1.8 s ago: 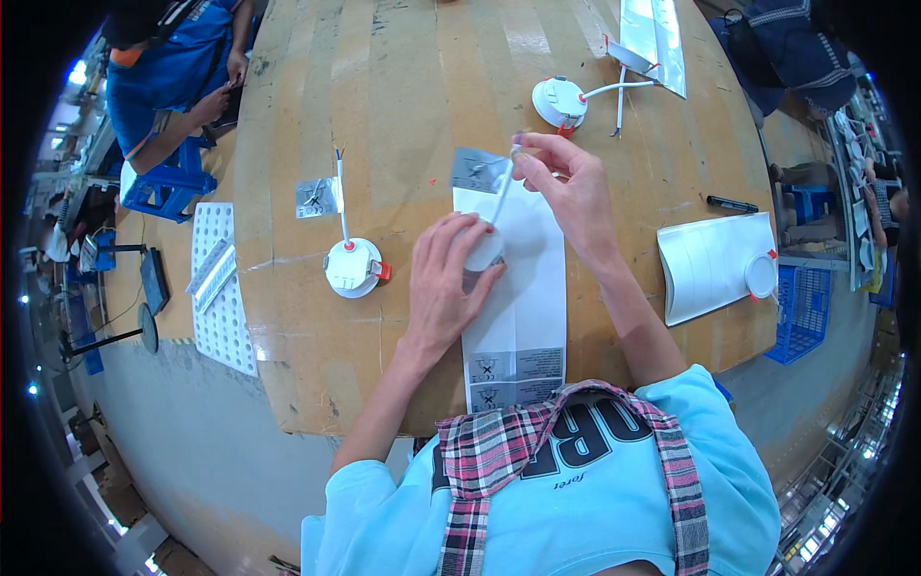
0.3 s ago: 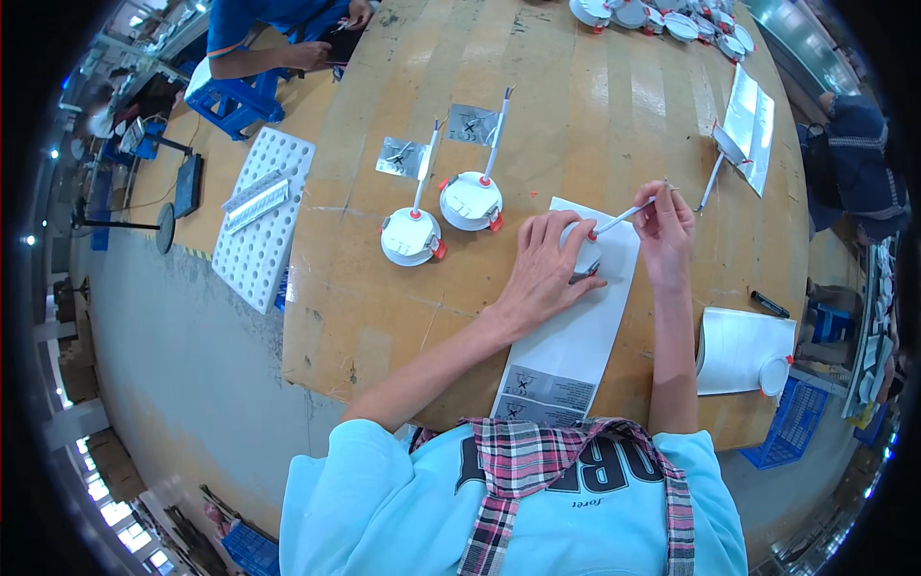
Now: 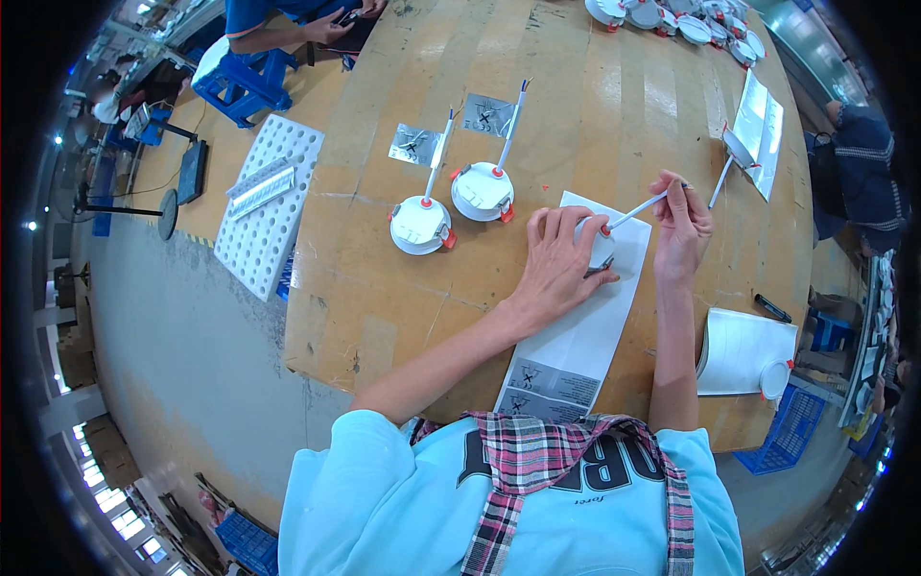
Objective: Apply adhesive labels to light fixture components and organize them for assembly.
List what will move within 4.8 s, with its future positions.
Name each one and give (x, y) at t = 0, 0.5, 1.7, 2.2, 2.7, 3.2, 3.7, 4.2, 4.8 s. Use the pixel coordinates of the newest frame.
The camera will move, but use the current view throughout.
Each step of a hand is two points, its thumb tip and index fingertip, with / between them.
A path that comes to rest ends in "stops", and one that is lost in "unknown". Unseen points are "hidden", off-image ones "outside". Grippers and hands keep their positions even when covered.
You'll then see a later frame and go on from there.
white round downlight with cable: (594, 245) (590, 212) stops
silver adhesive label: (554, 383) (554, 383) (543, 391) (546, 390) (539, 394) (543, 396) (541, 400) (541, 391) (687, 359)
long white label backing sheet: (573, 320) (573, 320) (569, 320) (569, 318) (569, 323) (569, 324) (564, 327) (551, 301) (568, 331)
left hand: (610, 277)/(606, 223) (578, 262)/(557, 195) (521, 374)/(524, 372) (520, 377)/(523, 375) (530, 356)/(529, 369) (529, 356)/(532, 370) (520, 356)/(527, 367) (496, 336)/(480, 352) (515, 347)/(500, 301)
right hand: (676, 185)/(663, 174) (687, 217)/(693, 194) (540, 376)/(544, 367) (541, 379)/(551, 369) (538, 384)/(550, 375) (539, 383)/(547, 369) (536, 388)/(537, 379) (534, 376)/(539, 370) (691, 327)/(692, 326)

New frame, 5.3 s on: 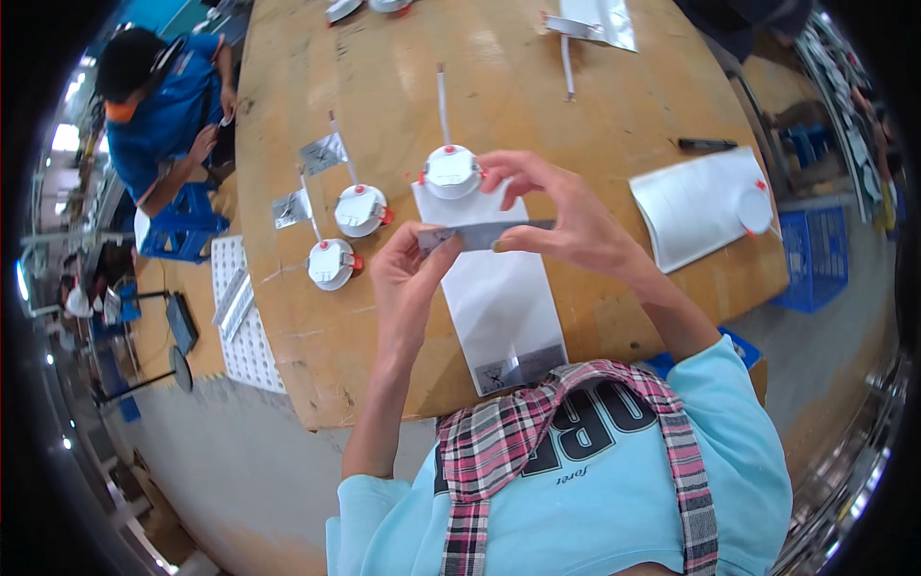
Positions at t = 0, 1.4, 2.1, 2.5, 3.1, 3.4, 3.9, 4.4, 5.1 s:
white round downlight with cable: (450, 171) (450, 171) (450, 171) (450, 171) (450, 171) (450, 171) (450, 171) (450, 171) (495, 221)
silver adhesive label: (485, 236) (472, 169) (466, 157) (467, 158) (469, 158) (470, 157) (470, 157) (473, 157) (489, 155)
left hand: (457, 242)/(452, 235) (455, 170)/(425, 154) (448, 154)/(447, 160) (447, 153)/(445, 161) (450, 155)/(449, 161) (449, 156)/(450, 156) (447, 157)/(452, 152) (447, 155)/(455, 150) (491, 178)/(439, 144)
right hand: (499, 231)/(486, 181) (486, 162)/(481, 141) (481, 151)/(479, 125) (481, 150)/(480, 126) (481, 149)/(482, 124) (483, 149)/(484, 122) (483, 152)/(484, 123) (487, 152)/(487, 135) (495, 144)/(494, 140)

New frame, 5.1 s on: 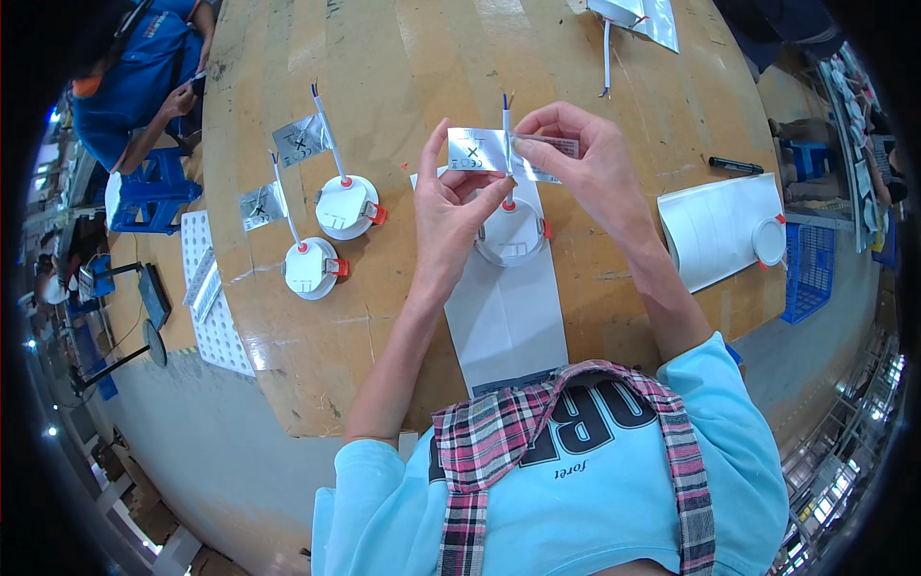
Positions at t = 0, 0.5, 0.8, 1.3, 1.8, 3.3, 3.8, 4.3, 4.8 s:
white round downlight with cable: (509, 233) (499, 233) (499, 233) (499, 233) (499, 233) (495, 231) (494, 231) (511, 214) (512, 217)
silver adhesive label: (511, 154) (513, 160) (515, 152) (511, 152) (509, 151) (498, 151) (471, 147) stops
left hand: (511, 182)/(447, 129) (474, 184)/(452, 124) (457, 157)/(464, 117) (483, 133)/(476, 134) (480, 133)/(472, 133) (487, 144)/(472, 127) (483, 143)/(467, 125) (494, 146)/(466, 111) (507, 148)/(447, 101)
right hand: (523, 145)/(520, 138) (537, 145)/(534, 136) (534, 143)/(535, 136) (529, 145)/(531, 137) (527, 144)/(530, 133) (530, 138)/(535, 116) (515, 158)/(512, 152) (513, 145)/(512, 144) (512, 142)/(516, 138)

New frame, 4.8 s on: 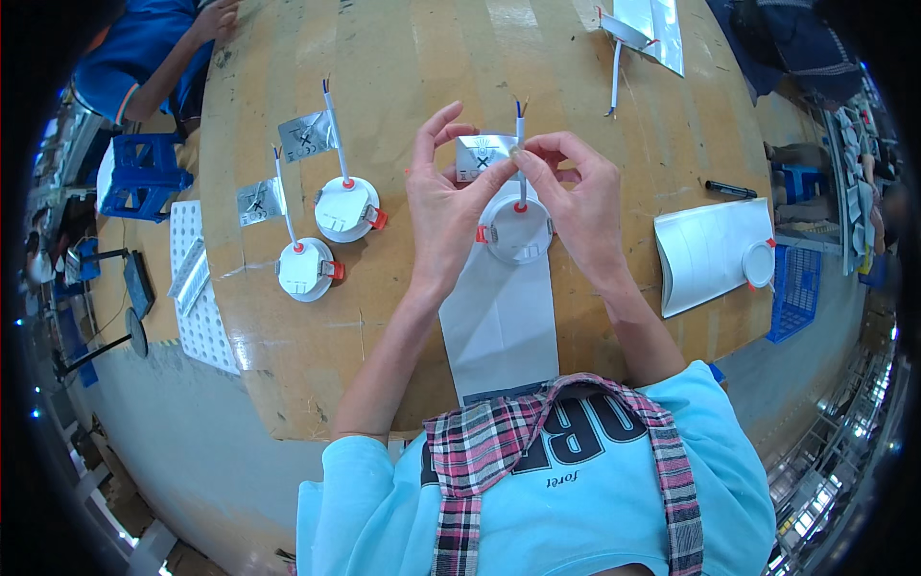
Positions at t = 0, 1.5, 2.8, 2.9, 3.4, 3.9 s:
silver adhesive label: (485, 156) (507, 165) (511, 174) (511, 176) (506, 172) (506, 171)
left hand: (516, 162)/(457, 109) (450, 150)/(459, 135) (465, 132)/(502, 149) (475, 140)/(503, 156) (485, 140)/(489, 152) (479, 137)/(489, 150)

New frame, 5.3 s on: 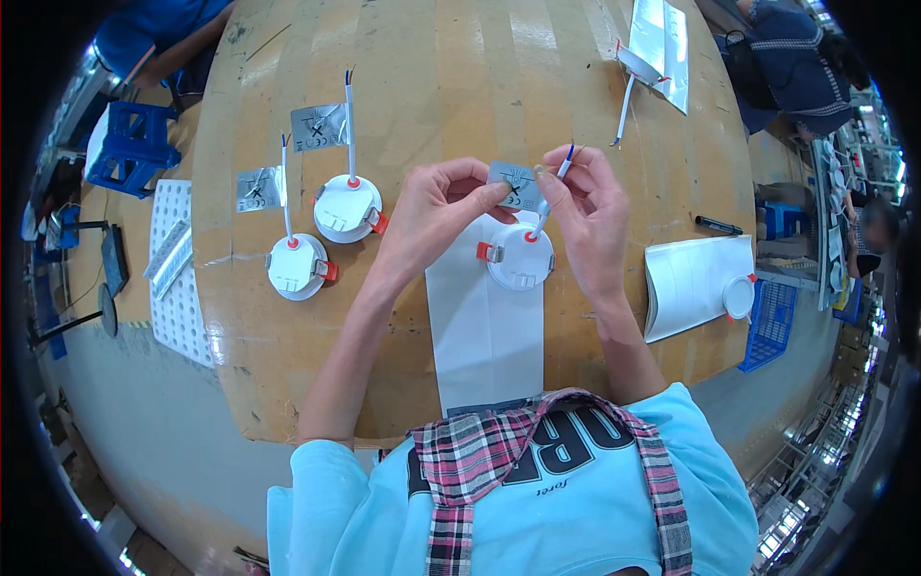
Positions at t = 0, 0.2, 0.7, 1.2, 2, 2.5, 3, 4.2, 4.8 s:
silver adhesive label: (517, 186) (518, 186) (521, 182) (520, 178) (541, 170) (535, 175) (525, 172) (488, 179) (490, 176)
left hand: (506, 189)/(511, 190) (501, 184)/(508, 180) (506, 212)/(509, 199) (507, 210)/(508, 191) (510, 213)/(518, 190) (522, 206)/(514, 181) (502, 199)/(503, 187) (472, 163)/(472, 159) (459, 153)/(468, 156)
right hand: (543, 173)/(550, 163) (544, 172)/(551, 166) (549, 169)/(557, 159) (550, 170)/(558, 150) (544, 188)/(551, 183) (546, 185)/(539, 182) (528, 192)/(531, 187) (510, 170)/(502, 170) (522, 163)/(517, 166)

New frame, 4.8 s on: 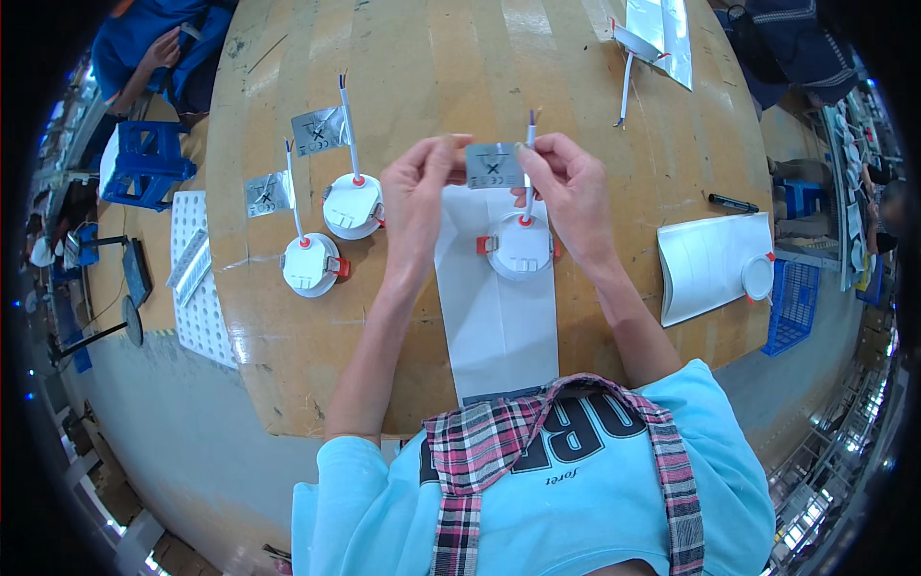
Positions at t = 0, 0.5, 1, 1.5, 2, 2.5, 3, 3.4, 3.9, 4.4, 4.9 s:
white round downlight with cable: (520, 246) (533, 240) (434, 183) (388, 161) stops
white round downlight with cable: (638, 45) (638, 45) (638, 45) (638, 45) (535, 193) (522, 204) (500, 199) stops
silver adhesive label: (495, 166) (516, 154) (380, 109) (350, 87) (350, 87) (350, 87) (350, 87) hidden hidden hidden hidden
left hand: (461, 145)/(472, 147) (542, 281)/(549, 235) (441, 218)/(436, 173) (437, 209)/(439, 176) (547, 231)/(531, 148) (542, 242)/(522, 173) (504, 251)/(467, 188) (429, 392)/(424, 353) (467, 387)/(473, 389) (467, 382)/(482, 390) (471, 386)/(483, 398)
right hand: (525, 151)/(521, 155) (539, 146)/(533, 146) (570, 128)/(560, 121) (634, 87)/(632, 76) (588, 121)/(564, 136) (609, 87)/(584, 92) (616, 104)/(613, 84) (518, 350)/(505, 335) (506, 381)/(497, 361) (486, 397)/(488, 385) (491, 397)/(499, 387)

